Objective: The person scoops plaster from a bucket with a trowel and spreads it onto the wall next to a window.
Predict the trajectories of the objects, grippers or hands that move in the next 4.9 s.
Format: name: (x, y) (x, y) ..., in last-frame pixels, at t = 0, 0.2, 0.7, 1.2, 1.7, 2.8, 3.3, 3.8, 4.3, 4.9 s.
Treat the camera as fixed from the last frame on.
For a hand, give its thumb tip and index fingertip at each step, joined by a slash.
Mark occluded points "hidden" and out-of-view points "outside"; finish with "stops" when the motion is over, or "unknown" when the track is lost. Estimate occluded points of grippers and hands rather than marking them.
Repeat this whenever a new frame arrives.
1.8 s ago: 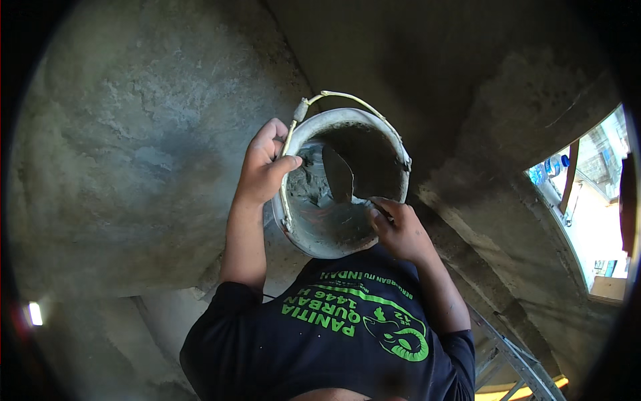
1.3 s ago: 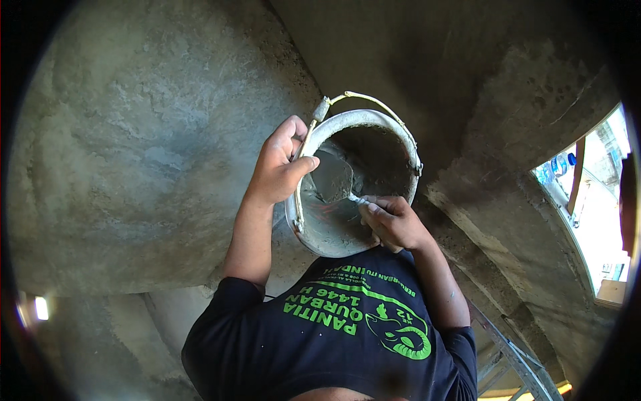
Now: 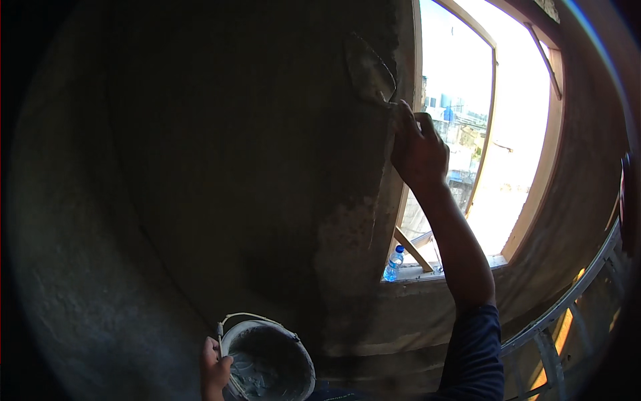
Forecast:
pointed metal trowel: (372, 72) (368, 78) (353, 54) (371, 88) (377, 65) (335, 135) (336, 88) (348, 54) (347, 83) (347, 88)
right hand: (400, 133)/(402, 105) (399, 129)/(399, 104) (387, 104)/(387, 87) (394, 142)/(396, 117) (410, 113)/(409, 90) (381, 158)/(372, 136) (369, 120)/(361, 100) (382, 83)/(375, 58) (387, 129)/(382, 102) (388, 123)/(383, 98)

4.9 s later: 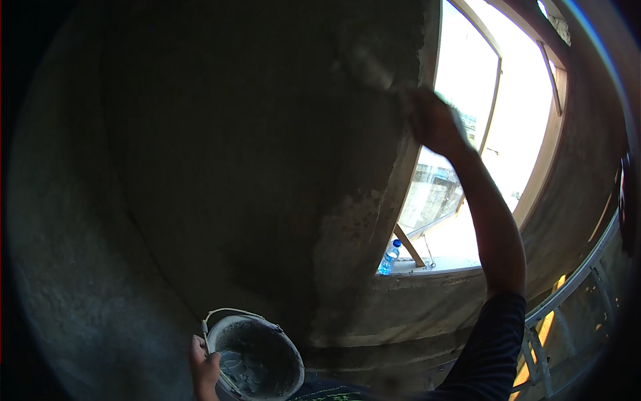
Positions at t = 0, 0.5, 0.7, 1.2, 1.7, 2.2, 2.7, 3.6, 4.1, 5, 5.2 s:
pointed metal trowel: (368, 66) (299, 77) (340, 47) (297, 113) (329, 196) (329, 266) (367, 232) (300, 335) (301, 369) (337, 326) (341, 317)
right hand: (406, 109)/(405, 82) (333, 114)/(325, 95) (367, 87)/(369, 66) (343, 161)/(329, 134) (379, 240)/(375, 214) (377, 282)/(383, 264) (363, 263)/(359, 267) (344, 345)/(346, 335) (329, 371)/(336, 377) (362, 353)/(363, 347) (371, 346)/(373, 334)

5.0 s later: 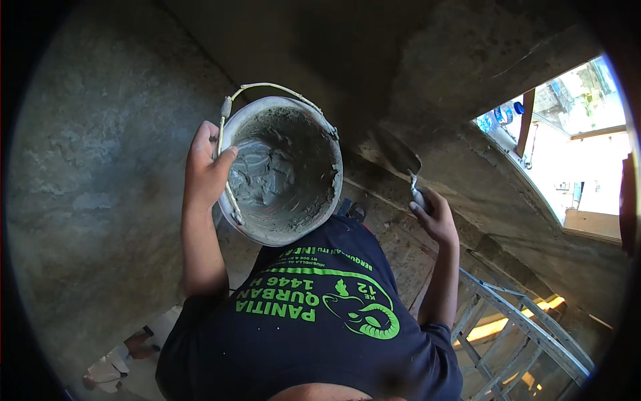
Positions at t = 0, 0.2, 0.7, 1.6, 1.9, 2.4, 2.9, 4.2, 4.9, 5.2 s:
pointed metal trowel: (401, 155) (411, 148) (375, 176) (385, 176) (477, 87) (454, 83) (490, 60) (402, 147) (302, 186) (290, 155)
left hand: (235, 148)/(224, 140) (235, 148)/(225, 142) (238, 146)/(228, 140) (242, 146)/(231, 140) (235, 149)/(224, 141) (234, 151)/(223, 143) (233, 153)/(222, 143) (240, 146)/(226, 134) (251, 149)/(238, 141) (251, 146)/(237, 141)
right hand: (409, 206)/(414, 198) (423, 205)/(434, 192) (432, 200)/(431, 183) (429, 194)/(423, 212) (466, 162)/(472, 144) (445, 134)/(459, 113) (472, 126)/(491, 111) (407, 208)/(402, 189) (352, 203)/(351, 198) (328, 183)/(331, 184)

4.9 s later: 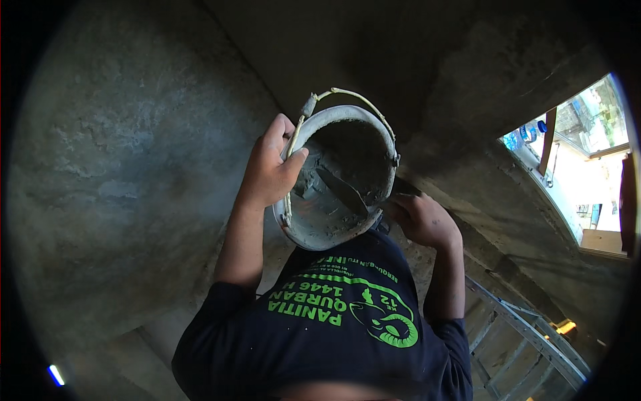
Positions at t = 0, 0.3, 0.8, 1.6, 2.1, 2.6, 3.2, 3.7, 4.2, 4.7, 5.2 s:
grey plaster bucket with wire handle: (335, 177) (336, 176) (338, 176) (337, 171) (340, 171) (339, 163) (338, 162) (342, 164) (339, 166) stops
pointed metal trowel: (346, 192) (335, 162) (307, 175) (393, 160) hidden hidden hidden hidden hidden hidden (547, 44)
left hand: (304, 152)/(293, 143) (304, 149)/(292, 143) (298, 146)/(286, 139) (300, 137)/(289, 136) (299, 143)/(286, 134) stops
right hand: (392, 211)/(390, 207) (371, 191)/(371, 192) (346, 195)/(347, 199) (438, 209)/(417, 210) unknown

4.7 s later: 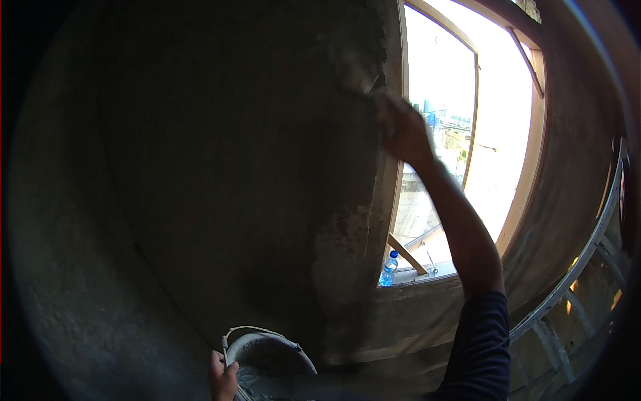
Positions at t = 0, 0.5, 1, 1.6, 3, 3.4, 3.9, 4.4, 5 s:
pointed metal trowel: (352, 68) (349, 207) (295, 373) (258, 380) (322, 238) (329, 139) (337, 66) (332, 43) (328, 33)
right hand: (384, 115)/(381, 91) (402, 231)/(383, 211) (355, 385)/(341, 373) (300, 391)/(293, 386) (392, 269)/(374, 291) (362, 194)/(343, 179) (376, 111)/(366, 84) (373, 74)/(367, 51) (379, 63)/(372, 39)

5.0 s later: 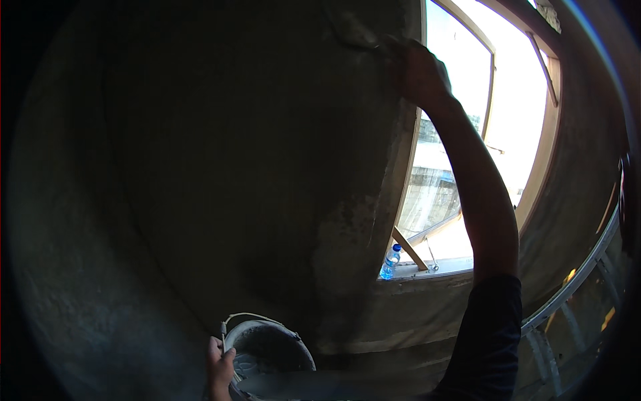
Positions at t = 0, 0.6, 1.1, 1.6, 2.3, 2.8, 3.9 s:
grey plaster bucket with wire handle: (270, 361) (268, 366) (279, 372) (277, 377) (290, 378) (283, 379) (270, 369)
pointed metal trowel: (349, 28) (362, 43) (343, 133) (307, 265) (276, 378) (254, 379) (376, 32)
left hand: (234, 350)/(224, 347) (231, 349)/(221, 346) (237, 353)/(226, 349) (238, 358)/(226, 355) (247, 359)/(236, 357) (243, 360)/(232, 355) (233, 353)/(222, 351)
right hand: (397, 61)/(391, 37) (401, 100)/(396, 66) (390, 187)/(383, 161) (369, 380)/(354, 380) (319, 391)/(314, 391) (294, 395)/outside (412, 129)/(418, 89)

